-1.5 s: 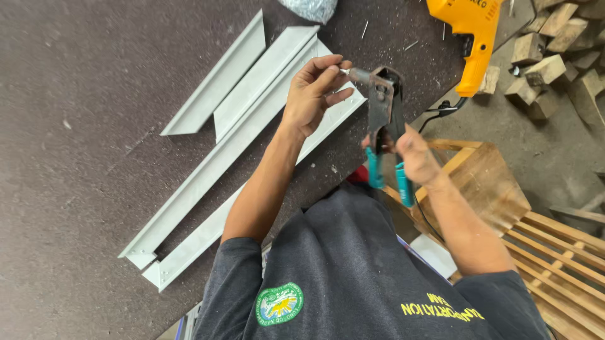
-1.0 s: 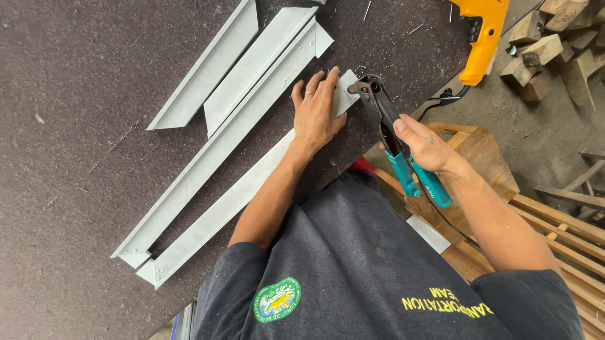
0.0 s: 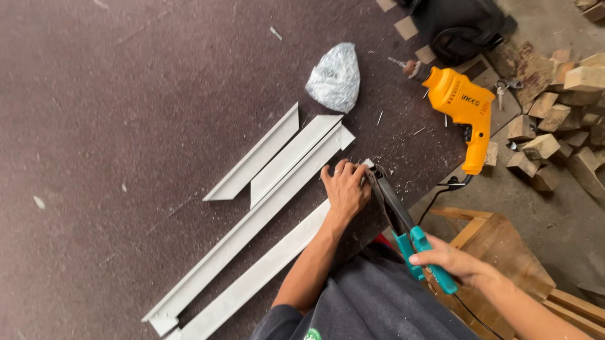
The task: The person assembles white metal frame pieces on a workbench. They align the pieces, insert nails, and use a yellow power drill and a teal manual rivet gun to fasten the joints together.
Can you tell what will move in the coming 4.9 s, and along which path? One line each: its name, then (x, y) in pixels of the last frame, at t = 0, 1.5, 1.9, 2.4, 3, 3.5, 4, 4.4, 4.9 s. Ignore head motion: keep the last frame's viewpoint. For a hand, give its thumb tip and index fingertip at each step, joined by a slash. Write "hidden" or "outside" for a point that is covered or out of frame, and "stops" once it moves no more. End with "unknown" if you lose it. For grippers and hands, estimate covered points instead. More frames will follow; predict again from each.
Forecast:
teal-handled rivet gun: (401, 222) (402, 228) (402, 234) (393, 233) (397, 229) (515, 248) (429, 143) stops
long white metal frame piece: (274, 262) (274, 262) (274, 262) (274, 262) (274, 262) (274, 262) (274, 262) (307, 277) (311, 274)
long white metal frame piece: (250, 227) (250, 227) (250, 227) (250, 227) (250, 227) (250, 227) (250, 227) (276, 239) (279, 251)
left hand: (366, 182)/(366, 168) (374, 188)/(372, 173) (374, 189)/(375, 175) (374, 188)/(374, 175) (371, 187)/(367, 176) (372, 198)/(368, 170) (332, 256)/(308, 233) (265, 261)/(242, 246) (277, 266)/(264, 244)
right hand: (414, 257)/(405, 238) (413, 262)/(409, 252) (429, 273)/(414, 253) (412, 266)/(407, 252) (416, 265)/(398, 233) (546, 301)/(535, 273) (430, 182)/(440, 165) (333, 253)/(317, 239) (344, 246)/(336, 223)

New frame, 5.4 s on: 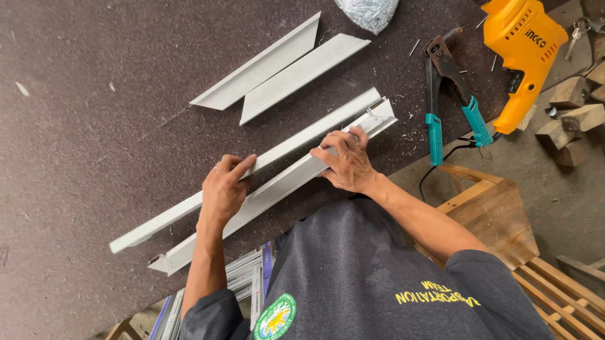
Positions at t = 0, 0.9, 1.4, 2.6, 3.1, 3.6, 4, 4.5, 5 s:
long white metal frame piece: (279, 187) (229, 208) stops
long white metal frame piece: (260, 162) (247, 165) (247, 165) (253, 138) (229, 149) (197, 147) (247, 139) (251, 132) (252, 136)
short white mitered metal piece: (301, 76) (301, 76) (293, 76) (425, 90) (426, 163) (401, 169) (420, 158) (421, 140) (419, 139)
left hand: (250, 174)/(252, 156) (294, 95)/(281, 49) (273, 90)/(275, 82) (350, 97)/(336, 74) (341, 111)/(334, 80) (331, 125)/(334, 87) (351, 101)/(350, 64) (362, 96)/(361, 56) (363, 106)/(365, 65)
right hand: (317, 173)/(311, 151) (344, 170)/(349, 143) (318, 170)/(317, 141) (418, 84)/(417, 68) (412, 154)/(406, 141) (398, 160)/(398, 144) (411, 154)/(411, 136) (414, 135)/(421, 111) (412, 133)/(417, 109)

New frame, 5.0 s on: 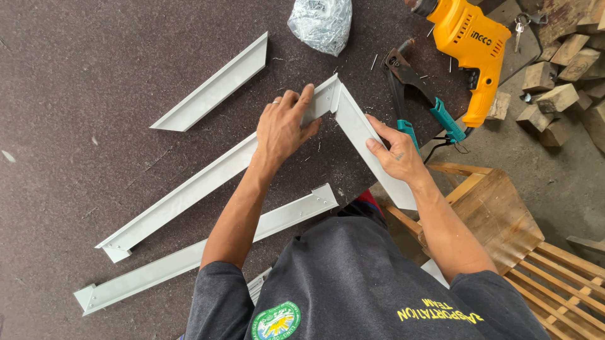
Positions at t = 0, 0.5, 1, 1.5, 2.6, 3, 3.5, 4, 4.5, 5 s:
short white mitered metal piece: (371, 146) (368, 145) (345, 128) (339, 123) (353, 142) (356, 141) (355, 142) (356, 141) (359, 142) (362, 142)
left hand: (319, 123)/(311, 85) (310, 131)/(311, 91) (329, 123)/(306, 89) (337, 123)/(310, 92) (338, 124)/(310, 91) (336, 125)/(309, 92) (337, 125)/(309, 91) (339, 125)/(312, 90) (333, 122)/(307, 89) (335, 121)/(310, 93)
right hand: (368, 141)/(368, 117) (361, 135)/(361, 111) (336, 135)/(350, 105) (335, 136)/(344, 106) (322, 99)/(333, 92) (325, 109)/(333, 89) (327, 103)/(334, 91) (328, 109)/(334, 89) stops

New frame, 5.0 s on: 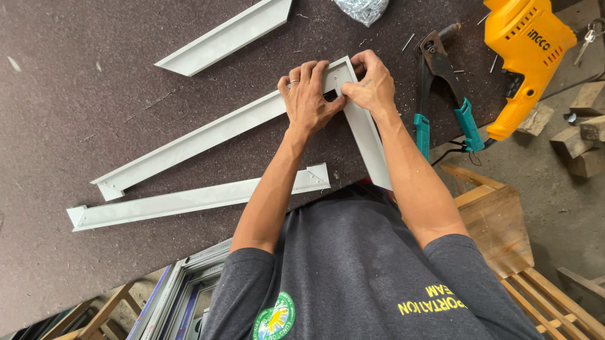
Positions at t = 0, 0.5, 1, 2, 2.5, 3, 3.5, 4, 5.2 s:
yellow power drill: (531, 41) (531, 41) (531, 41) (534, 43) (539, 40) (594, 66) (446, 81) (450, 74) (450, 83)
left hand: (343, 103)/(326, 65) (347, 102)/(327, 65) (348, 102)/(328, 65) (356, 109)/(331, 75) (354, 126)/(333, 72) (358, 125)/(338, 75) (366, 122)/(346, 71) (370, 122)/(349, 71) (372, 123)/(352, 69)
right hand: (344, 87)/(355, 64) (348, 88)/(356, 62) (342, 84)/(356, 61) (509, 95)/(534, 75) (544, 82)/(528, 69) outside (503, 128)/(508, 48) (511, 120)/(512, 41) (518, 122)/(495, 50)

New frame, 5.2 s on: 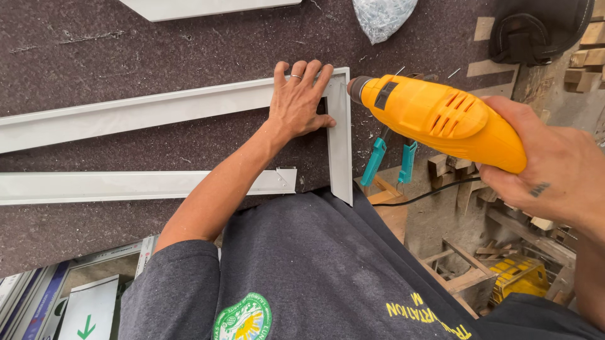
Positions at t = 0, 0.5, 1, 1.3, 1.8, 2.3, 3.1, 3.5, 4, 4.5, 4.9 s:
teal-handled rivet gun: (389, 144) (389, 144) (389, 144) (389, 144) (389, 144) (389, 144) (389, 144) (389, 144) (389, 144) (389, 144) (490, 170)
yellow power drill: (440, 116) (434, 116) (538, 131) (479, 119) (481, 100) stops
left hand: (334, 128)/(330, 66) (332, 127)/(329, 66) (326, 124)/(322, 62) (330, 124)/(327, 58) (325, 128)/(323, 61) (327, 128)/(327, 67) (340, 116)/(339, 47) (339, 114)/(338, 46) (343, 111)/(339, 46) (339, 115)/(339, 48) (337, 116)/(337, 49)
right hand: (484, 167)/(487, 101) (472, 162)/(476, 97) (534, 191)/(554, 143) (467, 153)/(468, 136) (478, 104)/(493, 100) outside (369, 84)/(383, 68) (363, 69)/(365, 68) (346, 64)/(351, 61) (388, 115)/(433, 102) (507, 182)/(534, 151)

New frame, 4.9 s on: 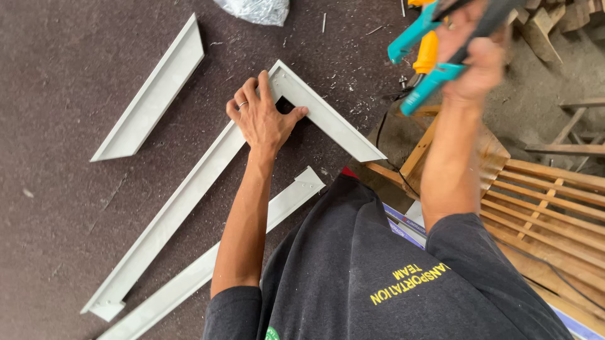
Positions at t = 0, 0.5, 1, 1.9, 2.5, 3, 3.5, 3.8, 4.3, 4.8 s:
teal-handled rivet gun: (458, 42) (354, 101) (345, 104) (341, 98) (341, 100) (343, 106) (337, 122) (328, 131) (326, 142) (322, 135)
left hand: (309, 113)/(265, 73) (306, 114)/(261, 75) (308, 115)/(265, 74) (300, 114)/(256, 77) (303, 116)/(260, 75) (302, 114)/(259, 73) (300, 118)/(257, 80) (304, 119)/(265, 80) (309, 117)/(269, 85) (309, 122)/(272, 84)
right hand: (473, 45)/outside (361, 96)/(331, 92) (345, 101)/(322, 93) (350, 123)/(336, 76) (356, 134)/(355, 125) (346, 139)/(352, 127) (337, 145)/(339, 124) (332, 157)/(331, 141) (328, 173)/(328, 172) (333, 171)/(336, 162)

